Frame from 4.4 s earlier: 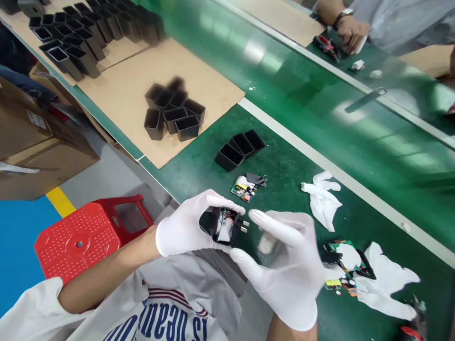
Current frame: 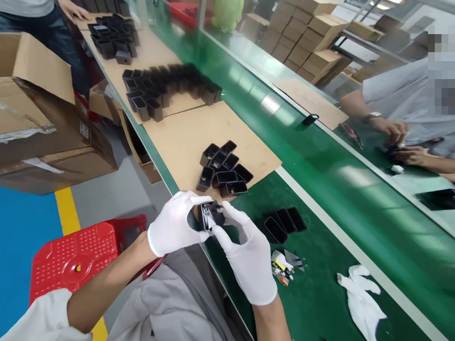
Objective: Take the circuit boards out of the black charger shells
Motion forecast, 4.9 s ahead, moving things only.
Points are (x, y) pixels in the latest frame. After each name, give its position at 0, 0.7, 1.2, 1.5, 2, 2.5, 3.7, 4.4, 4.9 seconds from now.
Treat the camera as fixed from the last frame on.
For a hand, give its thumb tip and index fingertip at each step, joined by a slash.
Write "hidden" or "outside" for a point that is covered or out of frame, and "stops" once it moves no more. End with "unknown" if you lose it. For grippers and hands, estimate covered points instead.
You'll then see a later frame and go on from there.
black charger shell: (205, 217) (199, 204) (199, 207) (197, 208) (196, 207) (197, 208) (200, 206) (206, 211) (285, 272)
circuit board with plug cap: (212, 216) (205, 196) (206, 200) (204, 200) (203, 199) (204, 198) (207, 199) (213, 203) hidden
left hand: (204, 222)/(210, 199) (204, 204)/(205, 190) (206, 206)/(208, 196) (205, 210)/(206, 195) (202, 205)/(206, 196) (203, 206)/(206, 194) (205, 208)/(210, 196) (223, 206)/(221, 202) (266, 219)/(272, 194)
right hand: (217, 224)/(222, 202) (209, 209)/(205, 198) (209, 213)/(205, 203) (211, 214)/(203, 203) (206, 218)/(199, 200) (205, 213)/(199, 199) (210, 215)/(203, 204) (216, 219)/(203, 207) unknown

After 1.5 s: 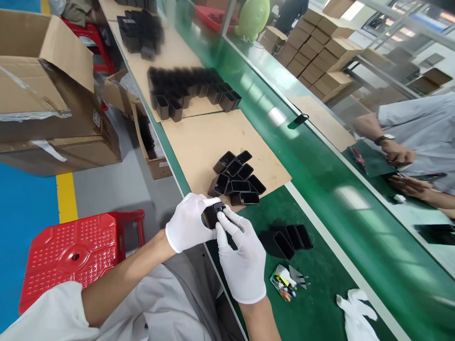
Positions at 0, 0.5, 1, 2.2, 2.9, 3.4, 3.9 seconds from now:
black charger shell: (211, 216) (211, 215) (212, 216) (214, 214) (221, 221) (301, 293) outside
circuit board with plug cap: (219, 208) (218, 208) (219, 207) (222, 208) (229, 214) hidden hidden
left hand: (216, 218)/(219, 203) (214, 213)/(219, 204) (215, 213)/(219, 202) (216, 216)/(223, 205) (235, 217)/(234, 213) (288, 239)/(299, 216) (259, 281)/(266, 267)

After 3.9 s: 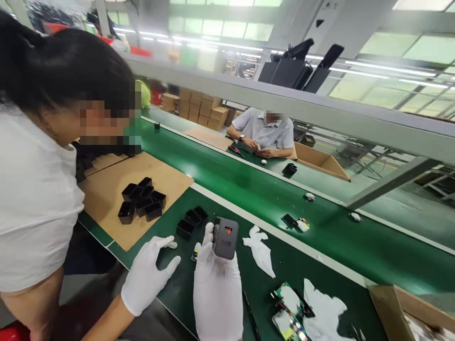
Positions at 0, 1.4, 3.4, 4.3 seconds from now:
black charger shell: (226, 238) (210, 312) (203, 277) (171, 257)
red and black pliers: hidden (337, 337) (248, 319) hidden
left hand: (172, 253)/(172, 239) (201, 301)/(211, 281) (192, 277)/(217, 261) (171, 263)/(180, 243)
right hand: (218, 252)/(210, 228) (212, 304)/(210, 297) (255, 339)/outside unknown

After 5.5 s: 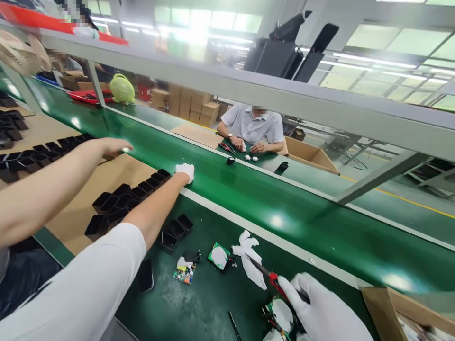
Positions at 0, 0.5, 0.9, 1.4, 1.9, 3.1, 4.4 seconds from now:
black charger shell: (146, 276) (146, 276) (146, 276) (146, 276) (146, 276) (157, 289) (152, 308)
circuit board with plug cap: (220, 257) (220, 257) (226, 228) (237, 217) (246, 208) stops
circuit board with plug cap: hidden (230, 233) (216, 335) outside (219, 337) (191, 306) (162, 311)
red and black pliers: (274, 279) (264, 258) stops
left hand: (203, 177)/(200, 169) (223, 239)/(225, 226) outside/(220, 323) outside/(228, 321) outside/(224, 319) (165, 307)/(165, 251) (168, 328)/(171, 273)
right hand: (283, 280)/(292, 298) (253, 260)/(257, 263) (222, 231)/(224, 227) (235, 196)/(238, 195) (253, 198)/(257, 197) (204, 327)/(199, 271) outside/(165, 283)

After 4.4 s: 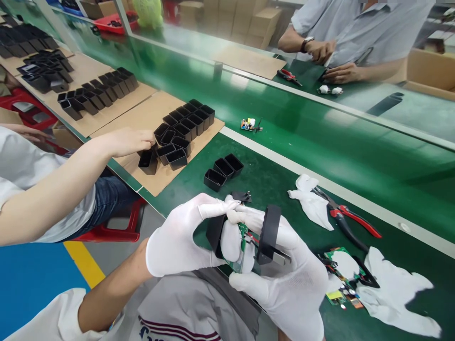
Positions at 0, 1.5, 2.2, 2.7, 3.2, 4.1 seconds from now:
black charger shell: (218, 236) (215, 231) (221, 235) (224, 239) (224, 230) (268, 254)
circuit board with plug cap: (242, 244) (233, 234) (234, 233) (231, 237) (236, 228) (256, 208)
left hand: (233, 255)/(239, 209) (235, 250)/(242, 212) (238, 261)/(232, 211) (242, 270)/(231, 217) (242, 249)/(233, 207) (281, 286)/(295, 237)
right hand: (217, 273)/(239, 217) (213, 255)/(231, 216) (237, 230)/(233, 222) (217, 250)/(226, 218) (224, 247)/(242, 229) (242, 247)/(247, 214)

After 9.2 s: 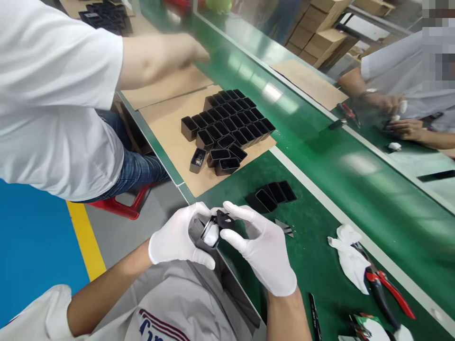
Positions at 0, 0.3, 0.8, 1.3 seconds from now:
black charger shell: (204, 231) (198, 202) (192, 196) (190, 189)
circuit board with plug cap: (214, 230) (209, 199) (200, 186) (198, 179)
left hand: (220, 265)/(212, 221) (209, 205)/(200, 191) (199, 193)/(196, 184) (198, 185)/(195, 177)
right hand: (219, 225)/(223, 203) (207, 204)/(215, 195) (200, 194)/(198, 187) (197, 187)/(193, 182)

